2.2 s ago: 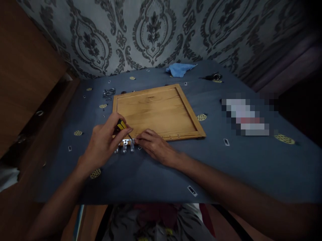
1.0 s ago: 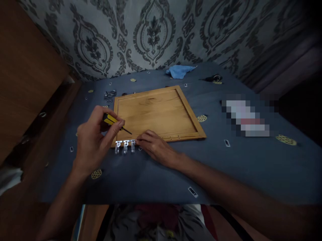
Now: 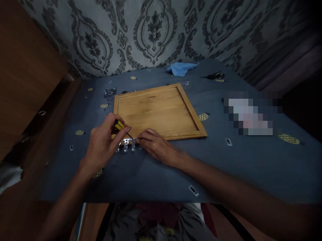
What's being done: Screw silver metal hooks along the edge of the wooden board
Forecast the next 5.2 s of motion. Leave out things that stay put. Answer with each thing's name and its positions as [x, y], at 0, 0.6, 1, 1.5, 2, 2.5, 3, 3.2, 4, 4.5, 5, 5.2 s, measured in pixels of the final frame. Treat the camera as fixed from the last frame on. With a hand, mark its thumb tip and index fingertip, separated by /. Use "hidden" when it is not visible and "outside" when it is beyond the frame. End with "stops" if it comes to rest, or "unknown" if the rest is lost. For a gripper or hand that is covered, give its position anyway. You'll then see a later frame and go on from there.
yellow-handled screwdriver: [123, 129] [124, 129] [124, 129] [119, 123] [118, 127] [121, 130] [123, 130] [124, 131] [106, 120] [133, 122] [141, 124] [141, 124]
left hand: [131, 127]/[124, 126] [129, 130]/[128, 125] [129, 131]/[127, 127] [124, 123]/[122, 118] [120, 125]/[119, 122] [123, 128]/[121, 124] [127, 131]/[125, 127] [128, 132]/[126, 128] [110, 119]/[104, 114] [128, 121]/[124, 119] [107, 104]/[105, 101] [105, 108]/[102, 105]

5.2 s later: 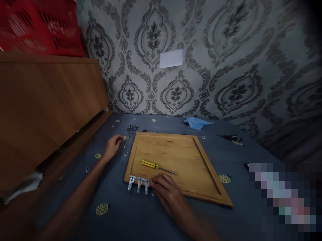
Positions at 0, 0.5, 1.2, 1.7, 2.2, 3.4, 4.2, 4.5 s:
left hand: [126, 139]/[124, 135] [127, 145]/[126, 140] [124, 144]/[123, 140] [140, 159]/[138, 157] [151, 180]/[151, 180] [149, 182]/[148, 184] stops

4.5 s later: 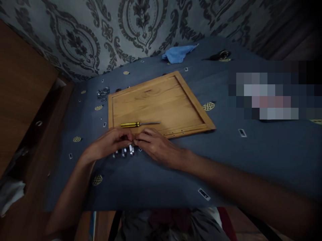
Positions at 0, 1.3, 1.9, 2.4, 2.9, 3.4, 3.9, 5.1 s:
yellow-handled screwdriver: [139, 124] [138, 124] [142, 124] [102, 121] [110, 132] [109, 132] [111, 132] [113, 131]
left hand: [133, 143]/[130, 144] [120, 129]/[122, 129] [130, 132]/[130, 130] [94, 111]/[92, 110] [103, 122]/[100, 119] [101, 123]/[98, 120] [104, 124]/[101, 120] [116, 130]/[111, 117]

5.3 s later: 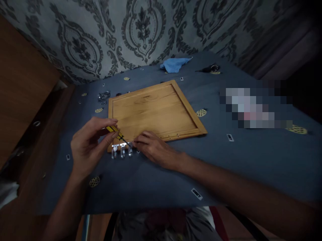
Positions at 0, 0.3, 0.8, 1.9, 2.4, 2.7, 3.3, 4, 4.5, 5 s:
yellow-handled screwdriver: [116, 133] [116, 132] [117, 132] [105, 130] [116, 134] stops
left hand: [118, 132]/[117, 122] [118, 133]/[117, 121] [118, 132]/[117, 119] [104, 126]/[95, 112] [117, 133]/[116, 120] [119, 134]/[119, 121] [119, 134]/[119, 123] [120, 134]/[117, 121] [119, 134]/[120, 122] [117, 133]/[118, 122]

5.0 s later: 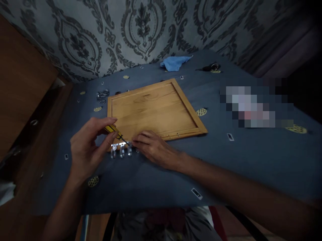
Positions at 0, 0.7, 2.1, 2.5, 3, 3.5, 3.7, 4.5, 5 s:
left hand: [116, 132]/[117, 121] [119, 133]/[116, 121] [115, 134]/[115, 118] [114, 133]/[116, 118] [115, 133]/[121, 118] [119, 132]/[115, 114] [120, 133]/[117, 118] [113, 132]/[113, 115] [115, 134]/[117, 118]

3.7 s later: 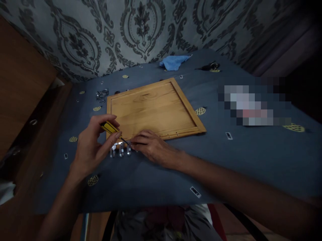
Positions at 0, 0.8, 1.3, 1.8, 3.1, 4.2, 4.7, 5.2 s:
left hand: [119, 132]/[116, 117] [112, 131]/[111, 114] [114, 133]/[116, 117] [119, 132]/[118, 116] [117, 131]/[120, 118] [115, 134]/[111, 113] [117, 134]/[117, 118] [119, 133]/[120, 117]

